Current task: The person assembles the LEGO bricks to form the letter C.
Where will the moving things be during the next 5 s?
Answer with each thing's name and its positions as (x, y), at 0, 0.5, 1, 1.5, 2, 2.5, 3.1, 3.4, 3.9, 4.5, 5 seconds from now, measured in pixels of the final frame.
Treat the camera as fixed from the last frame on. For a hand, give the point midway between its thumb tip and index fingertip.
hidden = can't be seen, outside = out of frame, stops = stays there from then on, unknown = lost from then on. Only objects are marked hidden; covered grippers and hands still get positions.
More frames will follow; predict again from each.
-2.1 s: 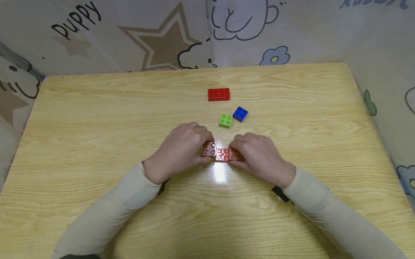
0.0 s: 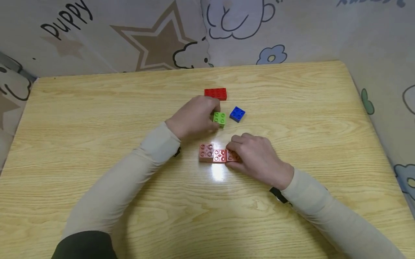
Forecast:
green square LEGO brick: (219, 119) (212, 120) (206, 138) (207, 146) (206, 149) stops
left hand: (218, 122) (210, 124) (203, 142) (205, 153) (205, 154) stops
right hand: (227, 158) (227, 158) (227, 157) (227, 157) (227, 157) (227, 157) (226, 157) (228, 157) (226, 139) (223, 105) (212, 96)

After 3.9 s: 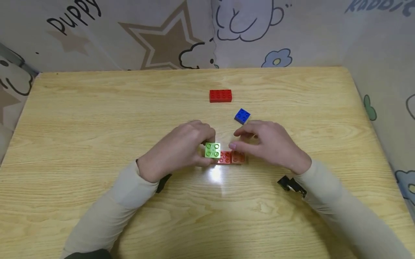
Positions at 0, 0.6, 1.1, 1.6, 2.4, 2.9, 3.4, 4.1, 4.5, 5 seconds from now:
long red LEGO brick: (220, 96) (220, 96) (220, 96) (220, 97) (225, 100) (236, 119) (234, 145) (229, 149) stops
right hand: (232, 141) (229, 106) (218, 97) (215, 97) (219, 102) (227, 121) (224, 146) (218, 152) stops

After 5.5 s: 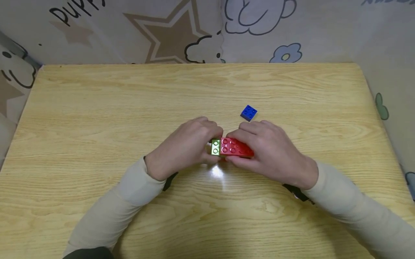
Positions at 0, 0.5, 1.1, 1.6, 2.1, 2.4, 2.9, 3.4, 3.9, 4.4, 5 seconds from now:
blue square LEGO brick: (248, 113) (248, 113) (248, 113) (249, 114) (255, 116) (258, 129) (259, 144) stops
left hand: (219, 154) (219, 154) (219, 153) (219, 153) (219, 154) (218, 154) (219, 153) (219, 153) (230, 148) stops
right hand: (227, 150) (240, 130) (249, 111) (246, 115) (250, 119) (252, 131) (248, 146) (248, 150) (247, 150) (245, 151) (249, 148)

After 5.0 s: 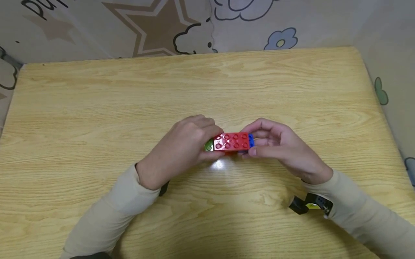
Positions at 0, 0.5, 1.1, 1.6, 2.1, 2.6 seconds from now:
right hand: (243, 142) (240, 139) (238, 137) (238, 134) (240, 130) (244, 146)

